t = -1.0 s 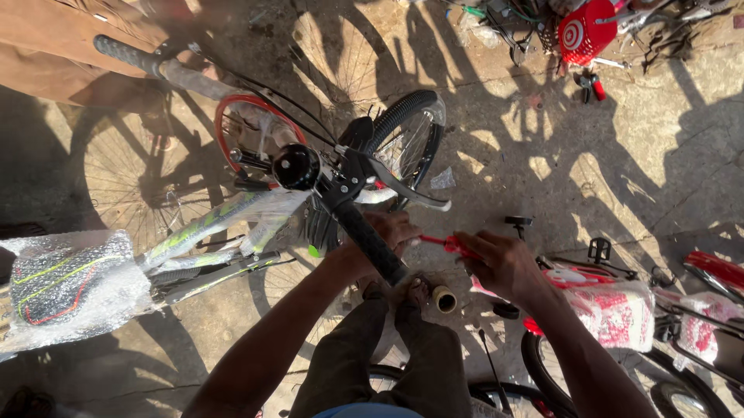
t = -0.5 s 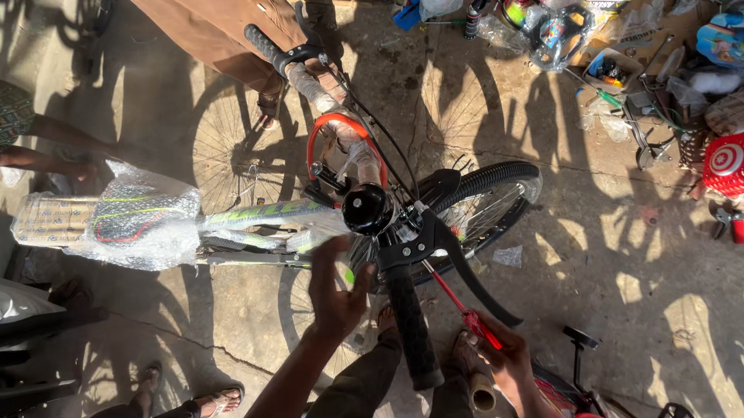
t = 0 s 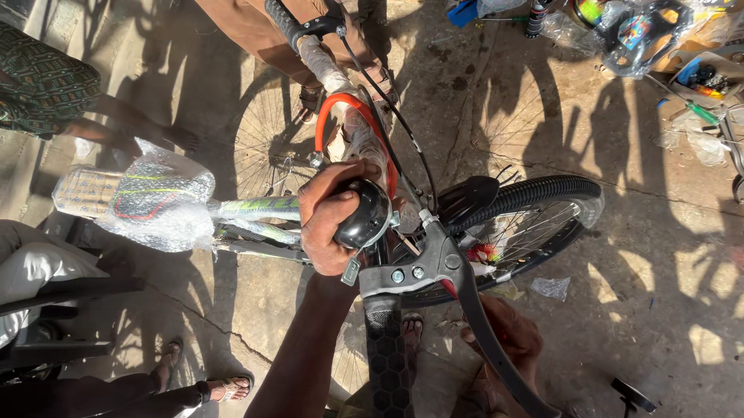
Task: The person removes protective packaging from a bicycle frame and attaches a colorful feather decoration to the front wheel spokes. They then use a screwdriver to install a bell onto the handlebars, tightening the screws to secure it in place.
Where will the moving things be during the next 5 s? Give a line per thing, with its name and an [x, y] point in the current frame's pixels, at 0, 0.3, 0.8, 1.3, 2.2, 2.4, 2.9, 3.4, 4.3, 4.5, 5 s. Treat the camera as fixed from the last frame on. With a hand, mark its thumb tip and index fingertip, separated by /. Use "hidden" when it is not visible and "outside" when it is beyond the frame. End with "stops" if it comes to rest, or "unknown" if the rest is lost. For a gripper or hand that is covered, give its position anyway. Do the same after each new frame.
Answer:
red-handled screwdriver: [450, 287] [448, 286] [439, 271] [442, 276] [458, 259] [457, 258] [450, 280] [452, 278] [440, 282] [427, 270] [434, 262]
black bicycle bell: [360, 215] [353, 214] [355, 218] [355, 217] [345, 218] [344, 216] [355, 218] [361, 223] [358, 225] [364, 220] [362, 218]
left hand: [374, 205]/[353, 200] [398, 202]/[352, 200] [407, 212]/[352, 197] [399, 213]/[349, 190] [394, 216]/[330, 192] [385, 213]/[342, 187] [378, 207]/[359, 190] [383, 207]/[360, 197] [368, 210]/[361, 195] [374, 230]/[361, 193] [373, 232]/[396, 191]
right hand: [468, 329]/[480, 296] [459, 322]/[469, 293] [456, 300]/[470, 280] [471, 304]/[453, 281] [480, 287]/[499, 255] [495, 291]/[491, 267] [466, 295]/[466, 271] [479, 292]/[459, 278] [460, 300]/[458, 280] [439, 298]/[450, 299] [454, 292]/[454, 267]

